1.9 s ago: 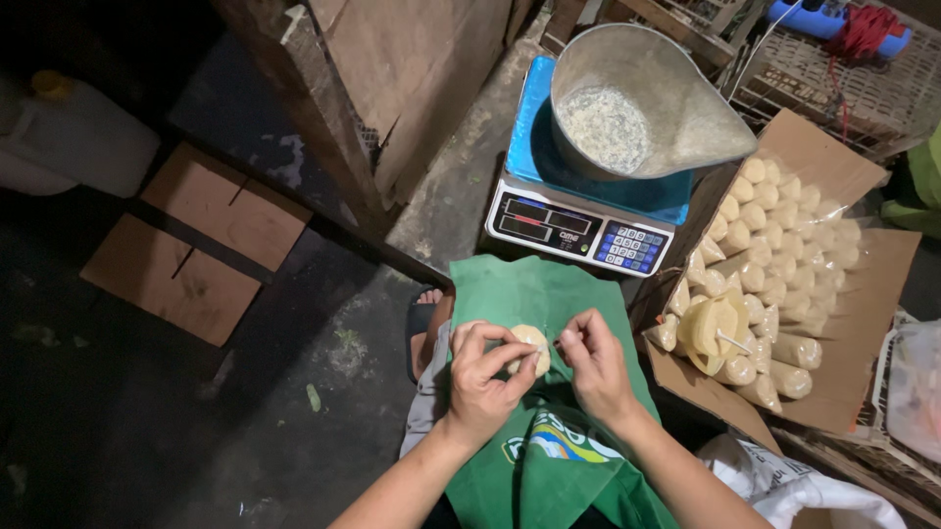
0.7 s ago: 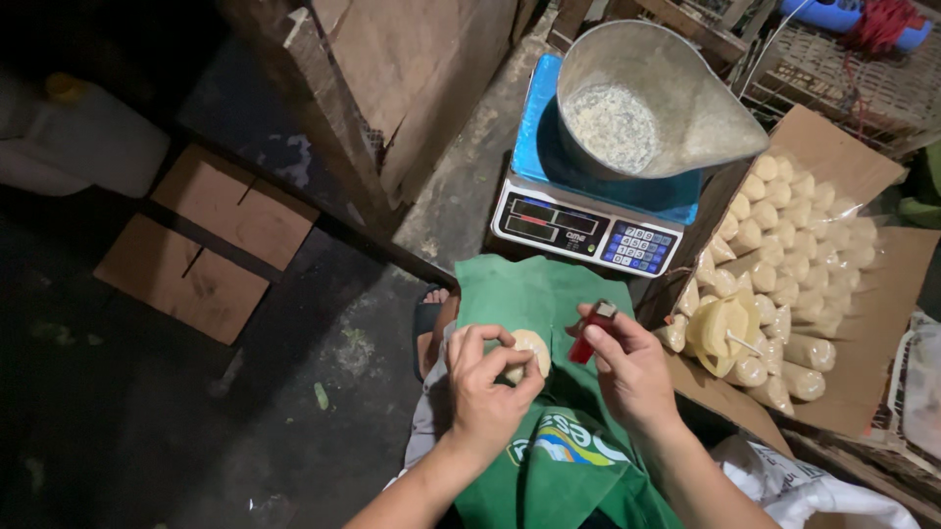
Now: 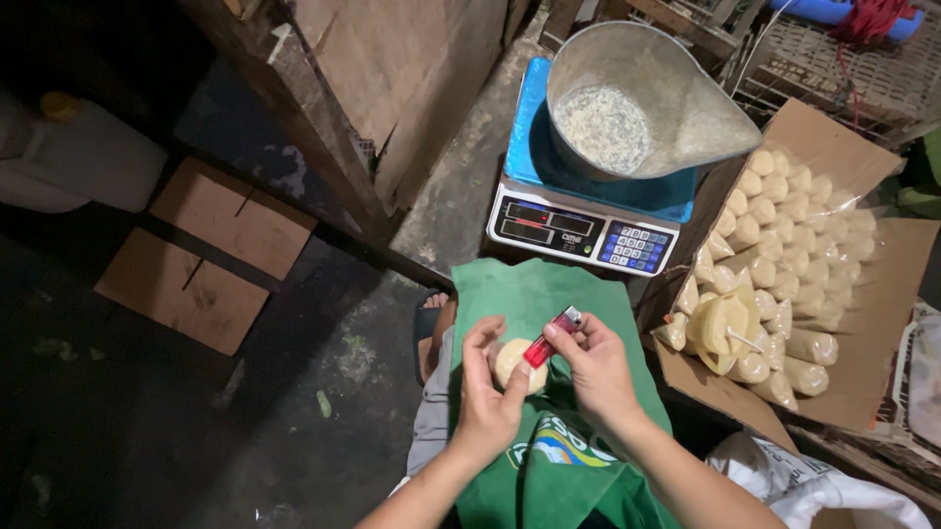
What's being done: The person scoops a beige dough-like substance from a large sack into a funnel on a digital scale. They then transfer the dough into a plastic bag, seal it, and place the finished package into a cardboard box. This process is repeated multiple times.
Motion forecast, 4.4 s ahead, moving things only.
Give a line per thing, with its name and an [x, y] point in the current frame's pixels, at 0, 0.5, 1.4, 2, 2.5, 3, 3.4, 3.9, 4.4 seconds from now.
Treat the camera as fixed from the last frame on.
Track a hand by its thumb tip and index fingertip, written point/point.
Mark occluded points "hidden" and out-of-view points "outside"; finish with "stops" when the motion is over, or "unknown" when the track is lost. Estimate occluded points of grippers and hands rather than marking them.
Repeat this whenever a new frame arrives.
clear plastic bag of beige filling: [519, 366] [519, 369] [501, 330] [606, 337] [662, 337] [649, 335] [708, 388] [683, 367] [685, 364]
red lighter: [551, 338] [549, 342] [603, 357] [665, 394] [704, 393] [749, 393] [751, 395] [768, 398] [770, 401]
left hand: [526, 366]/[497, 325] [517, 368]/[485, 311] [531, 343]/[510, 323] [607, 337]/[584, 296] [647, 310]/[633, 283] [663, 380]/[649, 346] [674, 432]/[678, 377] [610, 320]/[626, 327] [602, 300]/[624, 316]
right hand: [551, 329]/[555, 328] [548, 333]/[550, 332] [579, 377]/[587, 337] [616, 397]/[630, 354] [678, 375]/[667, 352] [709, 383]/[719, 346] [706, 399]/[712, 356] [733, 384]/[731, 365] [718, 399]/[729, 359]

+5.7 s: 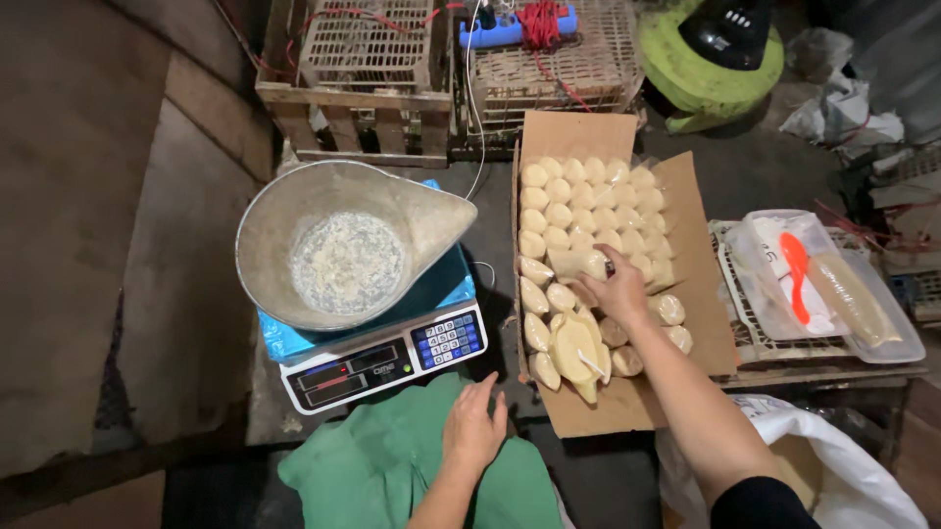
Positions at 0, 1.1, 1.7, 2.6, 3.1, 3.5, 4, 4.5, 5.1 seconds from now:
clear plastic bag of beige filling: [582, 264] [559, 265] [561, 265] [561, 265] hidden hidden hidden hidden hidden
red lighter: [609, 269] [568, 270] [604, 281] [660, 218] [545, 202] [370, 227] [413, 311] [440, 325] [436, 301]
clear plastic bag of beige filling: hidden hidden [585, 291] [612, 248] [472, 310] [300, 305] [331, 349] [322, 360] [322, 360]
left hand: [501, 396]/[495, 374] [496, 391]/[492, 371] [497, 390]/[494, 373] [499, 401]/[495, 380] [455, 433]/[446, 409] [409, 475]/[398, 450] [378, 474]/[362, 446] [243, 432]/[203, 402] [254, 384]/[218, 353]
right hand: [579, 277]/[597, 246] [574, 276]/[566, 262] [593, 279]/[599, 277] [667, 228]/[650, 216] [535, 236]/[505, 209] [372, 243]/[331, 235] [380, 339]/[364, 306] [396, 350]/[383, 306] [381, 332]/[385, 285]

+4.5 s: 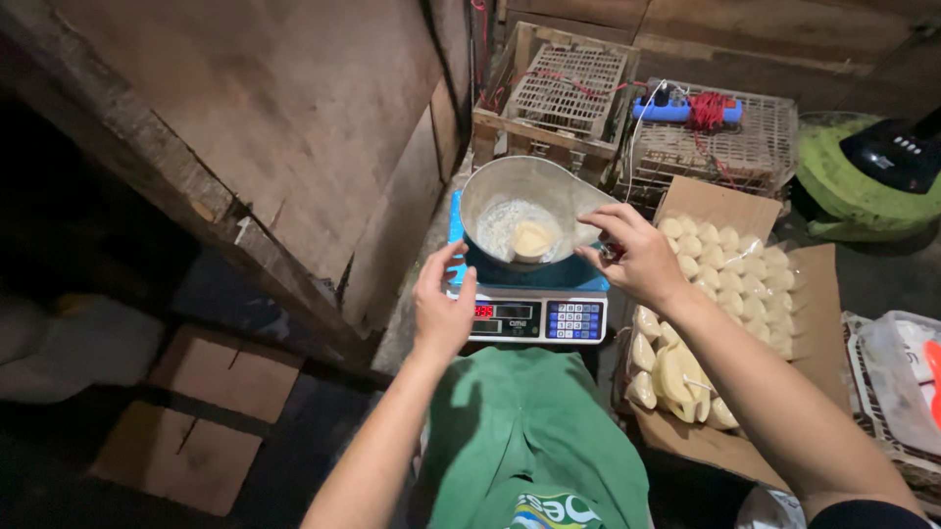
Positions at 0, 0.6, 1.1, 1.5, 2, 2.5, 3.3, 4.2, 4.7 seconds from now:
red lighter: [607, 253] [606, 239] [566, 223] [602, 273] [536, 448] [532, 457] stops
yellow spouted plastic cup: [682, 381] [682, 381] [682, 381] [682, 381] [682, 381] [682, 381] [654, 386] [544, 385] [546, 379]
white plastic spoon: [698, 386] [698, 386] [698, 386] [698, 386] [698, 386] [698, 386] [680, 394] [578, 387] [578, 364]
left hand: [471, 270]/[460, 243] [490, 243]/[474, 220] [509, 228]/[509, 228] [479, 271]/[468, 257] [485, 404]/[475, 384] [512, 402]/[501, 378] [536, 389]/[533, 379] [503, 363]/[542, 360] [501, 360]/[537, 357]
right hand: [580, 251]/[583, 219] [573, 238]/[583, 212] [555, 226]/[568, 226] [582, 271]/[586, 264] [519, 449]/[536, 415] [734, 418]/[740, 425] [686, 428]/[677, 428] [580, 405]/[576, 387] [590, 367]/[584, 358]

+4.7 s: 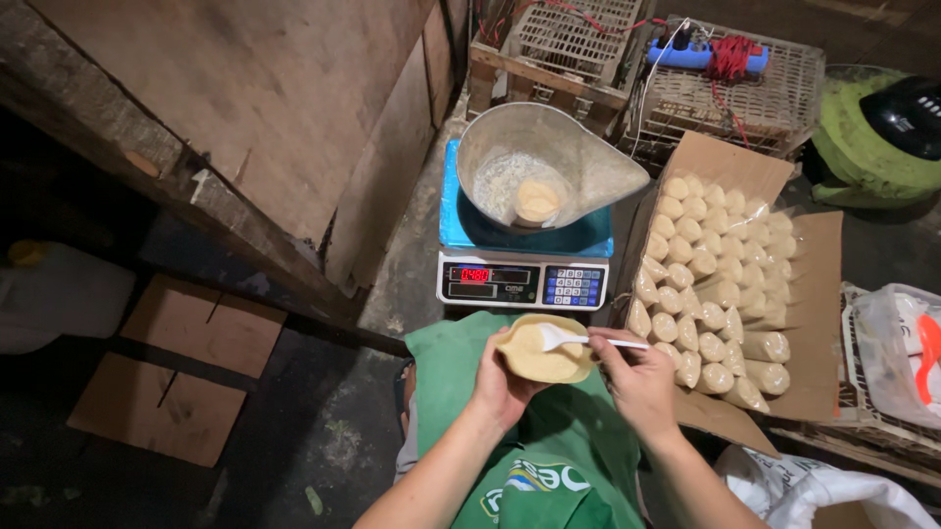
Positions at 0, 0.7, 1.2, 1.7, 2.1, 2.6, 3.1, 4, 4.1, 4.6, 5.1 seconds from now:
yellow spouted plastic cup: [547, 350] [536, 306] [542, 260] [534, 254] [531, 264] [543, 296] [560, 305] [560, 305] [560, 304] [550, 276] [543, 279]
white plastic spoon: [585, 339] [586, 303] [598, 214] [586, 196] [588, 197] [605, 304] [614, 298] [612, 297] [611, 296] [610, 196] [583, 196]
left hand: [500, 329]/[538, 325] [494, 299]/[533, 288] [495, 260]/[529, 248] [493, 261]/[528, 249] [491, 265]/[527, 252] [505, 288]/[542, 279] [515, 292]/[552, 281] [515, 292]/[551, 281] [514, 288]/[551, 279] [500, 266]/[539, 253] [499, 271]/[538, 260]
right hand: [597, 341]/[590, 332] [613, 302]/[600, 299] [635, 213]/[623, 210] [593, 201]/[593, 192] [597, 202]/[598, 194] [610, 306]/[608, 298] [638, 295]/[628, 292] [640, 293]/[629, 288] [641, 290]/[628, 287] [642, 192]/[632, 195] [582, 199]/[583, 190]

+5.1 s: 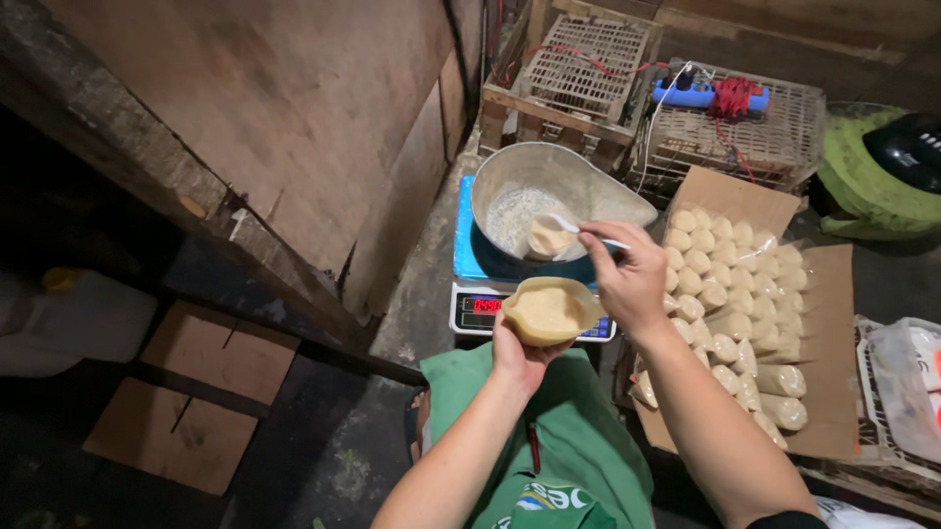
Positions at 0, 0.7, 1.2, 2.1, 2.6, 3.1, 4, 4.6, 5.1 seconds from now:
yellow spouted plastic cup: [550, 312] [550, 343] [554, 360] [556, 363] [554, 364] [559, 370] [553, 342] [545, 342] [564, 371]
white plastic spoon: [587, 234] [598, 340] [597, 352] [594, 350] [574, 369] [591, 372] [610, 316] [600, 233] [600, 380]
left hand: [506, 303]/[544, 292] [508, 333]/[544, 324] [512, 349]/[548, 341] [515, 351]/[552, 344] [514, 351]/[554, 347] [521, 351]/[561, 350] [509, 328]/[545, 321] [502, 328]/[540, 321] [529, 351]/[571, 353]
right hand: [585, 236]/[586, 227] [614, 344]/[611, 337] [613, 356]/[609, 347] [609, 356]/[605, 348] [587, 377]/[578, 369] [600, 379]/[594, 373] [637, 313]/[627, 311] [611, 243]/[610, 232] [608, 387]/[603, 373]

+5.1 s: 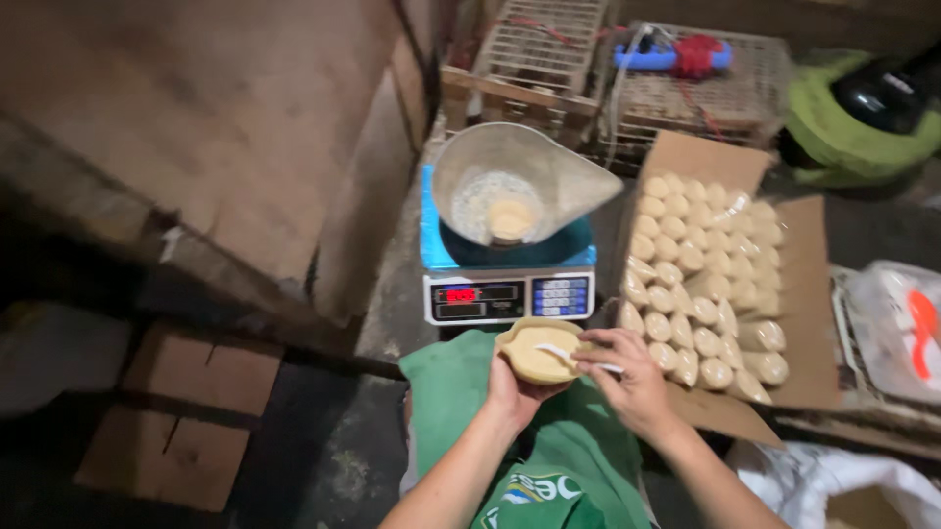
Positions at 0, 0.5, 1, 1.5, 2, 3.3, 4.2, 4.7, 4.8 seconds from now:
clear plastic bag of beige filling: [510, 220] [510, 220] [510, 220] [510, 220] [510, 220] [470, 278] [416, 424] [424, 418] [425, 417]
yellow spouted plastic cup: [543, 351] [601, 372] [671, 339] [664, 341] stops
white plastic spoon: [575, 360] [638, 392] [682, 356] [671, 358] stops
left hand: [506, 334]/[549, 332] [555, 345]/[580, 353] [567, 357]/[572, 357] [565, 360]/[570, 361] [549, 357]/[569, 369] [445, 280]/[429, 275] [400, 441]/[386, 437] [413, 448]/[400, 436] [416, 449]/[391, 406]
right hand: [585, 365]/[579, 351] [631, 407]/[618, 401] [671, 362]/[661, 359] [662, 366]/[656, 361] [683, 379]/[699, 386] [503, 262]/[518, 247] [445, 424]/[451, 414] [438, 406]/[436, 400] [443, 401]/[441, 397]

